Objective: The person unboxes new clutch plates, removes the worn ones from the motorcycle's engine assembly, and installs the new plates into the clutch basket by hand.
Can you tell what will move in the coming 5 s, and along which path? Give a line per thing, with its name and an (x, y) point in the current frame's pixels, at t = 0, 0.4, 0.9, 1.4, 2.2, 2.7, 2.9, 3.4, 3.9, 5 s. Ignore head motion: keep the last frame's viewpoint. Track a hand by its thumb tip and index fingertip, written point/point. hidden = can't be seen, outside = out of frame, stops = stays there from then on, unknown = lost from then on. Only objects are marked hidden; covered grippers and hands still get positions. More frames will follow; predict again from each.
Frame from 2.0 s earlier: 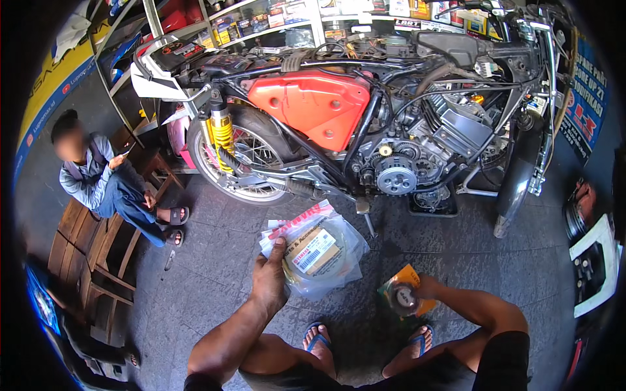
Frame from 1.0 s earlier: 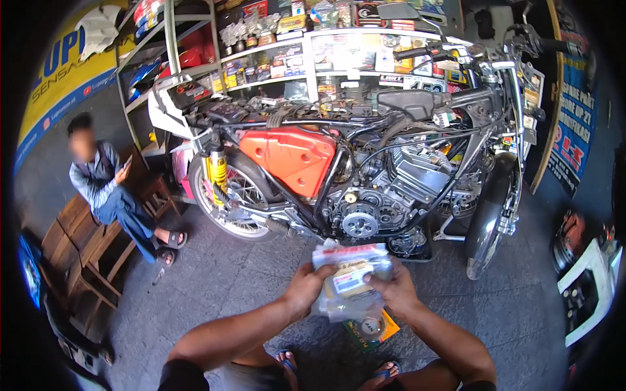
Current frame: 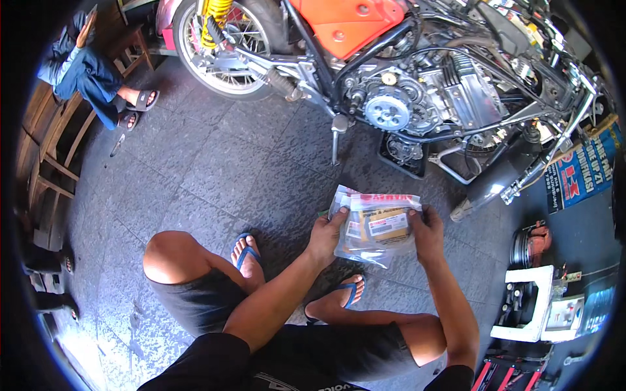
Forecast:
green and orange clutch plate package: (348, 231) (348, 231) (348, 231) (347, 222) (300, 209) (315, 207) (316, 205) (309, 206) (325, 208) (324, 213)
stack of clutch friction plates: (346, 228) (346, 228) (346, 228) (345, 225) (303, 210) (307, 210) (310, 207) hidden hidden hidden
clear plastic Yamaha parts bags: (377, 227) (383, 215) (306, 240) (301, 230) (283, 227) stops
left hand: (344, 205)/(354, 214) (283, 223)/(280, 225) (278, 218)/(267, 214) (303, 225)/(302, 223) (287, 202)/(285, 200) (312, 209)/(285, 189) (324, 224)/(299, 186) (306, 209)/(306, 193) (320, 206)/(333, 205) (319, 205)/(335, 207)
right hand: (411, 212)/(411, 209) (406, 202)/(406, 197) (324, 241)/(327, 232) (331, 242)/(355, 223) (318, 218)/(335, 207) (328, 203)/(331, 211) (327, 203)/(329, 210) (314, 210)/(310, 210) (329, 209)/(323, 209) (331, 216)/(329, 204)

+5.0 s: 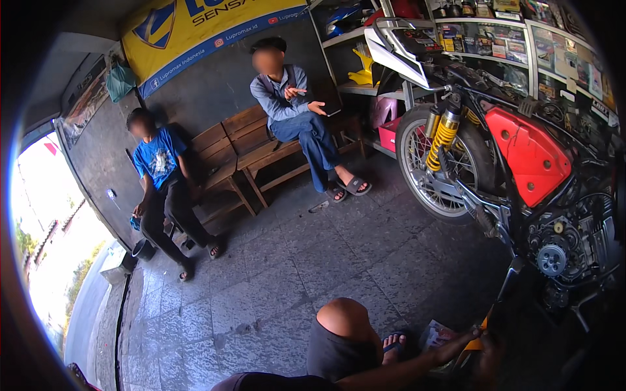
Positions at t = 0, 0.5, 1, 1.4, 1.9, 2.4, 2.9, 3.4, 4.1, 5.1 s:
green and orange clutch plate package: (477, 335) (476, 337) (489, 331) (487, 330) (488, 325) (481, 333) (479, 337) (477, 338) (486, 335) (479, 341)
left hand: (477, 327)/(485, 334) (476, 328)/(483, 332) (486, 331)/(488, 319) (482, 330)/(486, 324) (481, 330)/(486, 319) (483, 331)/(478, 315) (480, 328)/(480, 320) (477, 326)/(485, 339) (484, 345)/(482, 311) (483, 345)/(483, 321)
right hand: (486, 336)/(488, 326) (484, 333)/(482, 329) (492, 334)/(495, 327) (487, 333)/(492, 322) (489, 330)/(488, 324) (485, 333)/(483, 328) (484, 334)/(483, 327) (483, 335)/(480, 328) (497, 329)/(495, 330) (490, 335)/(486, 331)

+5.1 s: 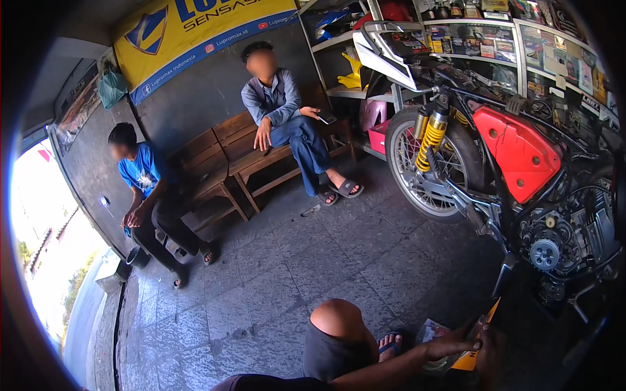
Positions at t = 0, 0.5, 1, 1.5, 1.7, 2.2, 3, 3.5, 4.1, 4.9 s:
green and orange clutch plate package: (476, 337) (480, 332) (480, 332) (475, 325) (477, 323) (478, 322) (462, 331) (440, 292) (469, 333) (441, 370)
stack of clutch friction plates: hidden hidden (471, 317) (460, 307) (460, 304) (457, 302) (436, 291) (448, 299) (462, 309) (462, 321)
left hand: (480, 341)/(480, 317) (473, 326)/(479, 324) (456, 319)/(478, 325) (446, 307)/(470, 311) (445, 305)/(467, 308) (442, 303)/(465, 307) (403, 285)/(430, 274) (405, 287)/(434, 278) (426, 298)/(466, 300) (427, 306)/(467, 307)
right hand: (487, 331)/(482, 328) (487, 331)/(485, 323) (474, 341)/(490, 328) (484, 333)/(487, 325) (492, 328)/(485, 325) (488, 332)/(480, 330) (441, 356)/(449, 343) (469, 349)/(474, 340) (509, 329)/(509, 319) (494, 373)/(490, 355)

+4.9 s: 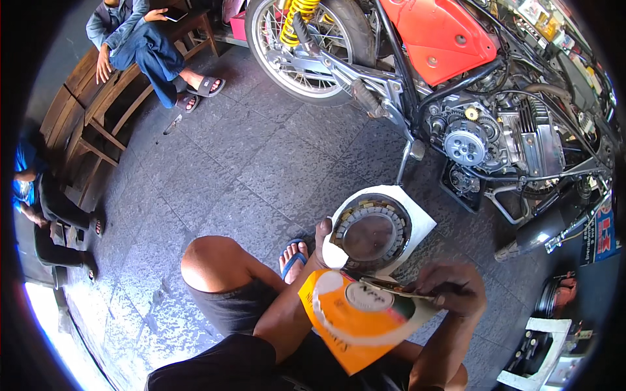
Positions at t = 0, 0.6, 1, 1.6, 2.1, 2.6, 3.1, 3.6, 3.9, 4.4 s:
green and orange clutch plate package: (364, 298) (362, 295) (382, 283) (375, 248) (393, 247) (403, 255) stops
stack of clutch friction plates: (371, 232) (383, 241) (396, 242) (391, 235) (445, 236) (438, 242) (428, 248) (426, 252) stops
left hand: (319, 220)/(372, 211) (345, 238)/(382, 220) (389, 279)/(400, 214) (387, 272)/(391, 201) (404, 236)/(389, 206) (414, 227)/(414, 208) (408, 225)/(410, 212) (404, 224)/(407, 210) stops
right hand: (434, 305)/(423, 282) (422, 244)/(419, 234) (413, 249)/(412, 232) (417, 237)/(410, 215) (449, 257)/(464, 218) (441, 270)/(454, 234) (430, 281)/(443, 249) (429, 284)/(439, 253) stops

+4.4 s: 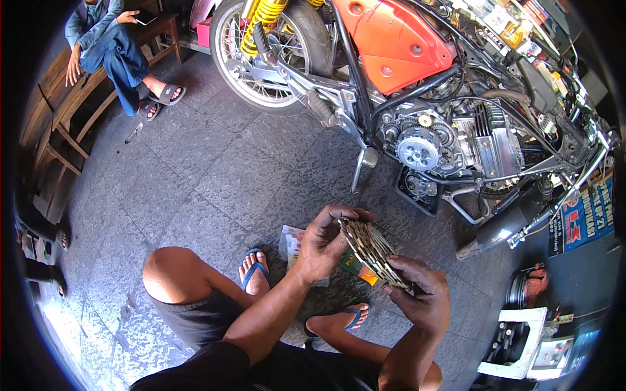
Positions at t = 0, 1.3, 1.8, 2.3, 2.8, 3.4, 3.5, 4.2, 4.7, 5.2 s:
stack of clutch friction plates: (376, 255) (364, 235) (363, 157) (368, 159) stops
left hand: (354, 229)/(356, 216) (354, 235)/(355, 224) (362, 156)/(360, 145) (358, 147)/(350, 138) (424, 154)/(411, 156) (417, 148)/(404, 151) (418, 151)/(405, 149) (416, 147)/(402, 155) stops
right hand: (384, 288)/(390, 259) (374, 243)/(380, 231) (403, 305)/(408, 289) (379, 322)/(383, 305) (383, 332)/(388, 314) (388, 339)/(394, 319) (389, 340)/(393, 321) (389, 345)/(394, 326) (390, 343)/(394, 321) (393, 347)/(395, 327)

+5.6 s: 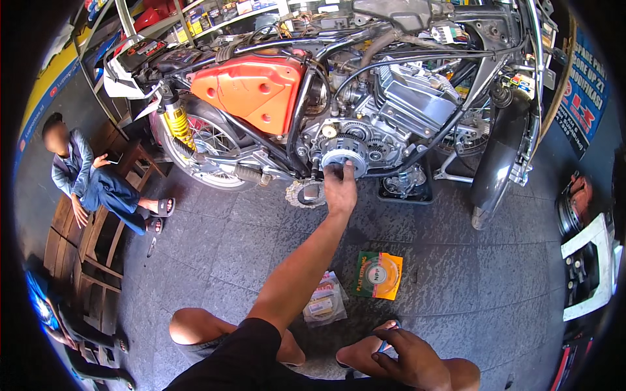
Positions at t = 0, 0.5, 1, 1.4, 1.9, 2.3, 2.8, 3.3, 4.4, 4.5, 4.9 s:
left hand: (340, 160)/(346, 167) (342, 161)/(347, 168) (341, 164)/(343, 167) (350, 166)/(358, 176) (343, 166)/(351, 175) (344, 166)/(352, 172) (344, 165)/(351, 172) (343, 163)/(352, 173) (371, 215)/(365, 221) (376, 215)/(369, 220) (373, 200)/(365, 196)
right hand: (377, 362)/(379, 341) (378, 364)/(381, 342) (377, 363)/(380, 341) (378, 364)/(380, 341) (379, 364)/(381, 341) (381, 363)/(382, 341) (380, 364)/(382, 342) (380, 365)/(382, 342) (435, 376)/(427, 376) (423, 380)/(414, 381) (399, 368)/(378, 374)

